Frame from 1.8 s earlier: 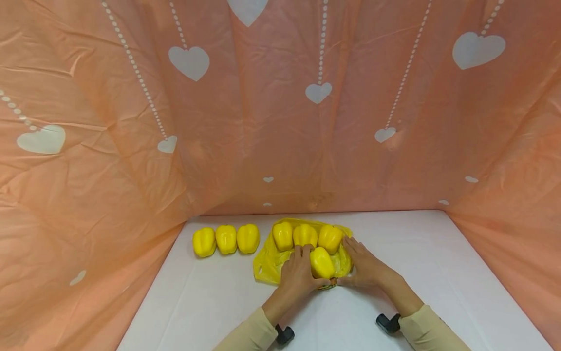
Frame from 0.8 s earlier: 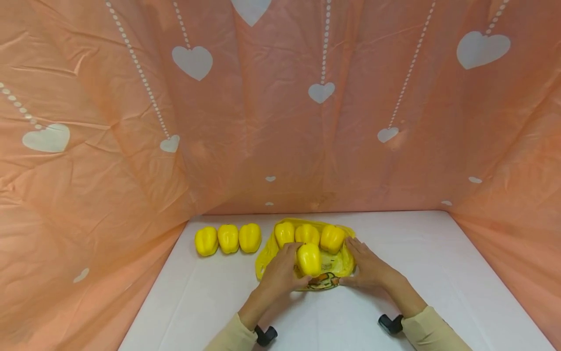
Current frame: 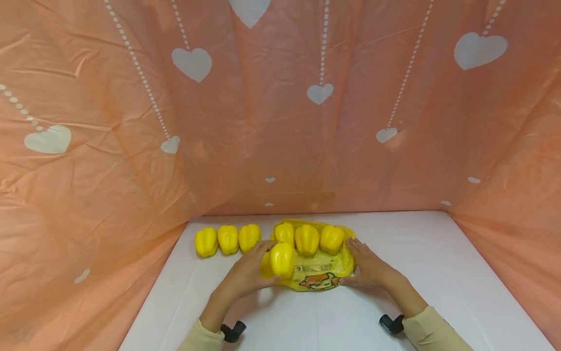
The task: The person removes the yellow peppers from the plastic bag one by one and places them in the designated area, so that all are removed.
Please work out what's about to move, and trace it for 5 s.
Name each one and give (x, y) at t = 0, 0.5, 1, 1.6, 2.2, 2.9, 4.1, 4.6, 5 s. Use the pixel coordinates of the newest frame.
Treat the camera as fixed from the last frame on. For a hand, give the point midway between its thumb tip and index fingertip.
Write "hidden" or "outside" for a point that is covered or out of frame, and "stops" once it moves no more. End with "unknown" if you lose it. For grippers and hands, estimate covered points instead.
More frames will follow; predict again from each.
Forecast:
yellow bell pepper: (283, 259) (268, 263) (249, 262) (243, 266) stops
left hand: (275, 261) (258, 264) (240, 263) (233, 266) (235, 265) (235, 264) (258, 256) (283, 251) (299, 246)

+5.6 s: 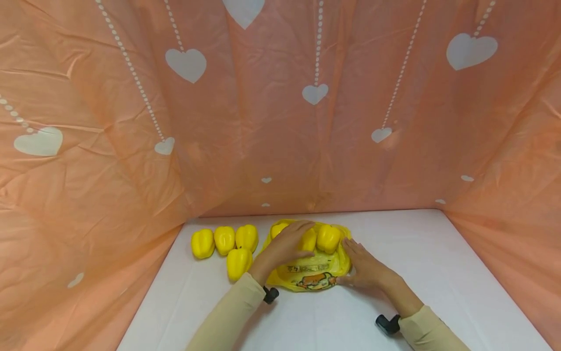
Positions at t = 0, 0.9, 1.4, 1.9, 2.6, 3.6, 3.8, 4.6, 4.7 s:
yellow bell pepper: (328, 239) (328, 239) (328, 239) (331, 240) (332, 241) (323, 239) (318, 240) (294, 239) (288, 239)
left hand: (311, 239) (322, 236) (325, 236) (325, 237) (327, 239) (319, 240) (314, 240) (287, 240) (283, 240)

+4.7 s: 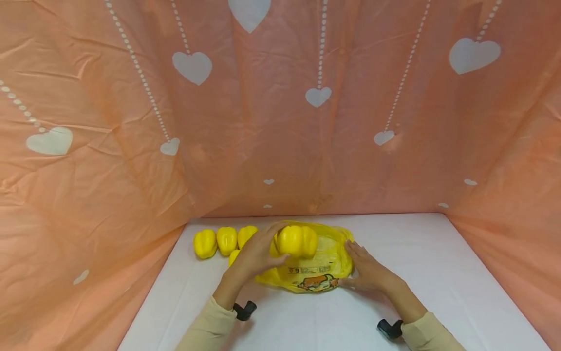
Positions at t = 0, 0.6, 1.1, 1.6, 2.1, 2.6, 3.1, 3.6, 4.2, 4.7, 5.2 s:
yellow bell pepper: (290, 240) (263, 237) (239, 240) (224, 245) (215, 252) (215, 259) (217, 262) stops
left hand: (285, 241) (257, 240) (233, 242) (217, 245) (207, 253) (207, 261) (211, 263) (212, 263) (216, 259) (243, 250) (269, 248)

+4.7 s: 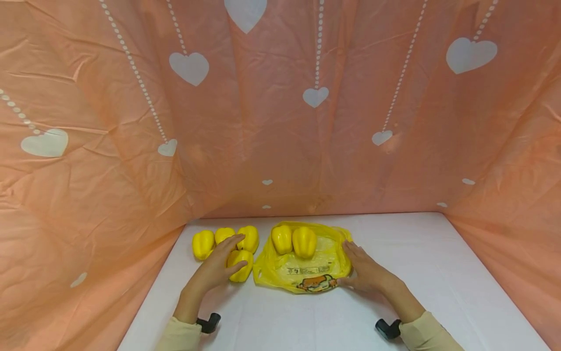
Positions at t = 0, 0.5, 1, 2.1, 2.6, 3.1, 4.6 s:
left hand: (242, 251) (268, 249) (287, 244) (304, 240) (303, 240) (303, 240) (291, 243)

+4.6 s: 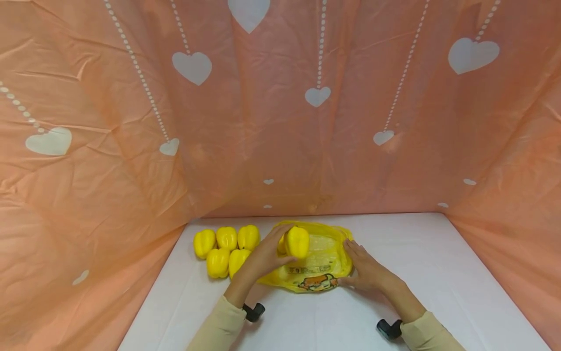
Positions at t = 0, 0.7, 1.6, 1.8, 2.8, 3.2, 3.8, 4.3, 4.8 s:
yellow bell pepper: (297, 242) (285, 242) (258, 244) (251, 244) (208, 245) (196, 249) (192, 260) (192, 265) (194, 268)
left hand: (292, 242) (279, 243) (251, 246) (244, 246) (199, 246) (187, 251) (184, 260) (185, 266) (186, 269)

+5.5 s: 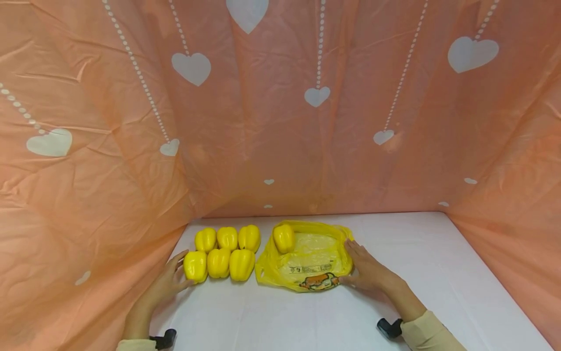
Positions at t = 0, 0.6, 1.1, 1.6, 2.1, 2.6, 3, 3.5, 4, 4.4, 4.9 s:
left hand: (188, 268) (197, 261) (218, 250) (243, 247) (259, 243) (274, 239) (280, 238) (282, 237) (282, 237) (283, 237) (278, 235)

